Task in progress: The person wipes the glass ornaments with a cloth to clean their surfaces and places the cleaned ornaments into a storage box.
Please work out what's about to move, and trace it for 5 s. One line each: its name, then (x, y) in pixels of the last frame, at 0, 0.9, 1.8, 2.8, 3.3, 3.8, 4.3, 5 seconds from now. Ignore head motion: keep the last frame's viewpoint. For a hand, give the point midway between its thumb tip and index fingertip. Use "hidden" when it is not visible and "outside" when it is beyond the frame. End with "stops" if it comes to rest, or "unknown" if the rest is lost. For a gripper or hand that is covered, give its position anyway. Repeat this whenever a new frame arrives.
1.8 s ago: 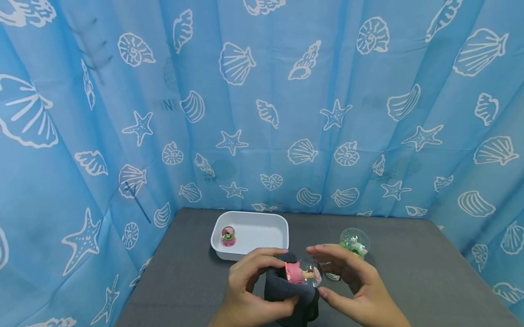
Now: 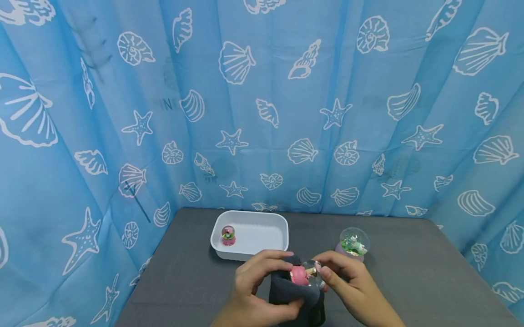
left hand: (302, 283) (298, 279) (297, 273) stops

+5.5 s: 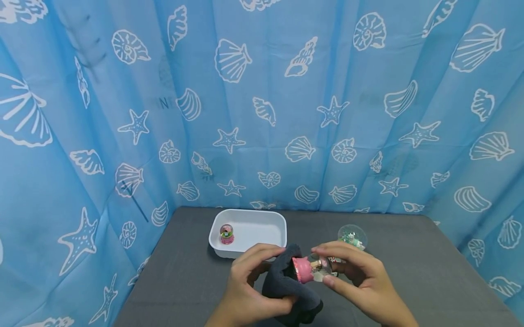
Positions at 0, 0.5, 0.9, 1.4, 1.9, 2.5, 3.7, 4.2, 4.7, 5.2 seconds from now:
dark gray cleaning cloth: (288, 288) (292, 291) (290, 292) (268, 298) (251, 298) (245, 293) (241, 289) stops
small snow globe with pink base: (310, 269) (322, 273) (331, 271) (314, 269) (294, 259) (266, 250) hidden (239, 234) stops
left hand: (295, 272) (298, 275) (293, 278) (270, 286) (252, 285) (246, 279) (242, 275) (238, 275) stops
right hand: (328, 264) (338, 264) (347, 260) (327, 259) (302, 249) (275, 243) unknown

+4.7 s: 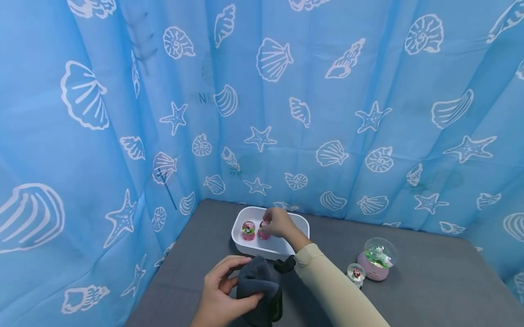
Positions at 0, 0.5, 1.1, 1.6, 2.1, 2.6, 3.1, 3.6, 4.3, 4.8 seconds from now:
dark gray cleaning cloth: (260, 287) (261, 288) (261, 288) (261, 289) (267, 291) (271, 292) (273, 293) (278, 295) stops
left hand: (260, 274) (261, 273) (261, 274) (262, 274) (269, 276) (273, 278) (276, 279) (280, 280) stops
right hand: (267, 227) (265, 228) (265, 225) (267, 223) (288, 222) (324, 241) (351, 260) (362, 269) (365, 276) (365, 283)

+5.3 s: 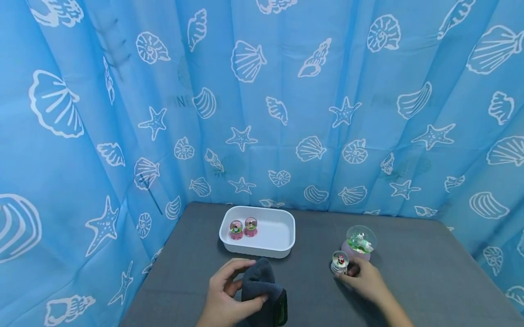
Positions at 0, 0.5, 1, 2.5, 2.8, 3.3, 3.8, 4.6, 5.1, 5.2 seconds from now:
dark gray cleaning cloth: (264, 290) (264, 290) (263, 290) (270, 291) (272, 293) (275, 294) (278, 293) (282, 292) (280, 291) (280, 287)
small snow globe with white base: (339, 263) (338, 263) (338, 263) (312, 273) (306, 279) (296, 281) (292, 277) (292, 275) stops
left hand: (265, 276) (265, 276) (265, 277) (272, 278) (274, 279) (278, 279) (282, 276) (285, 277) (281, 273) (280, 271)
right hand: (346, 273) (344, 274) (345, 275) (324, 271) (318, 276) (311, 277) (307, 274) (302, 267) stops

